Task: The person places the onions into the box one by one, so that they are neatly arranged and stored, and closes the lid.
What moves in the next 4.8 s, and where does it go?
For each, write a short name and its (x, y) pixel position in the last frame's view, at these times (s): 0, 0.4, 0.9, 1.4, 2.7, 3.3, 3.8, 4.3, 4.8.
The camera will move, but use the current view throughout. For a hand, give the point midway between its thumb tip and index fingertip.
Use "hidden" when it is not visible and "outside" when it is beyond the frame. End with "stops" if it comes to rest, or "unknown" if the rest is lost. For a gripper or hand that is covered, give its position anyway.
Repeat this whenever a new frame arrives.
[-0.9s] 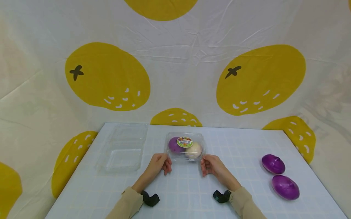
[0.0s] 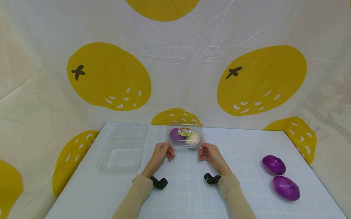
left hand: (170, 149) (169, 143) (168, 140) (168, 140) (168, 146) (155, 160) (119, 162) (88, 158) (93, 161)
right hand: (201, 148) (201, 146) (202, 145) (202, 144) (214, 140) (205, 131) (173, 147) (149, 165) (141, 167)

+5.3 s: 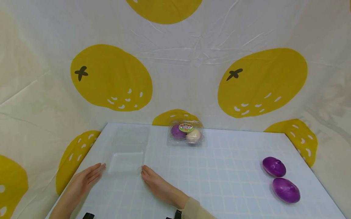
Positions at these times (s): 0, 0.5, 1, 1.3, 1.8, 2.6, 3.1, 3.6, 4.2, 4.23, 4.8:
unlabeled clear plastic clamshell box: (127, 151) (132, 160) (135, 167) (139, 171) (153, 178) (175, 180) (181, 179) (183, 177) stops
left hand: (94, 166) (97, 176) (99, 184) (105, 187) (119, 193) (144, 198) (151, 211) (154, 210) (158, 194) (159, 194) (166, 196)
right hand: (142, 172) (149, 184) (158, 193) (165, 200) (181, 214) (210, 218) (215, 216) (218, 217) (231, 192) (233, 190) (272, 171)

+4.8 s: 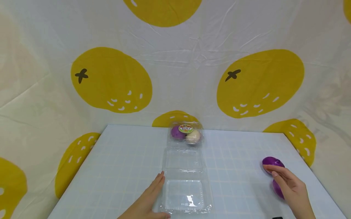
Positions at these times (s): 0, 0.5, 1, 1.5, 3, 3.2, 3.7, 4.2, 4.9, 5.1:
purple onion: (283, 189) (283, 189) (283, 189) (286, 190) hidden (278, 188) (267, 188) (256, 185) (250, 175) (247, 172)
right hand: (271, 170) (289, 172) (292, 174) (289, 178) unknown

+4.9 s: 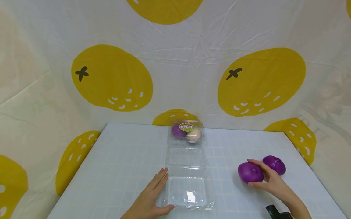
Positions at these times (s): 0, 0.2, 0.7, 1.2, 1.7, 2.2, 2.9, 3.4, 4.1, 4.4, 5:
purple onion: (251, 173) (248, 170) (243, 165) (233, 163) (220, 166) (203, 172) (185, 186) (180, 188) (178, 184) stops
right hand: (249, 171) (247, 169) (241, 164) (231, 162) (217, 164) (199, 171) (180, 184) (177, 190) (179, 188) stops

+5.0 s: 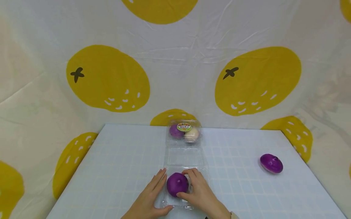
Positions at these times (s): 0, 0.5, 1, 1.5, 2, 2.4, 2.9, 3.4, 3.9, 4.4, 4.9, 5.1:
purple onion: (271, 163) (271, 163) (271, 163) (271, 163) (271, 163) (271, 163) (271, 163) (271, 163) (271, 163) (269, 161) (267, 159) (265, 156)
right hand: (179, 186) (185, 179) (202, 163) (229, 155) (263, 150) (282, 149) (283, 155) (280, 157) (275, 158) unknown

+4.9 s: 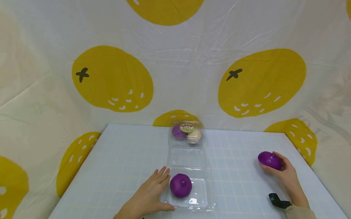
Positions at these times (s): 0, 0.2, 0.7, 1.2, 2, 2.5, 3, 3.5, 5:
purple onion: (270, 161) (268, 158) (260, 154) (251, 155) (225, 167) (210, 180) (203, 188) (201, 191) (200, 194)
right hand: (271, 158) (269, 156) (260, 152) (250, 154) (224, 168) (209, 181) (199, 191) (195, 193) (200, 192)

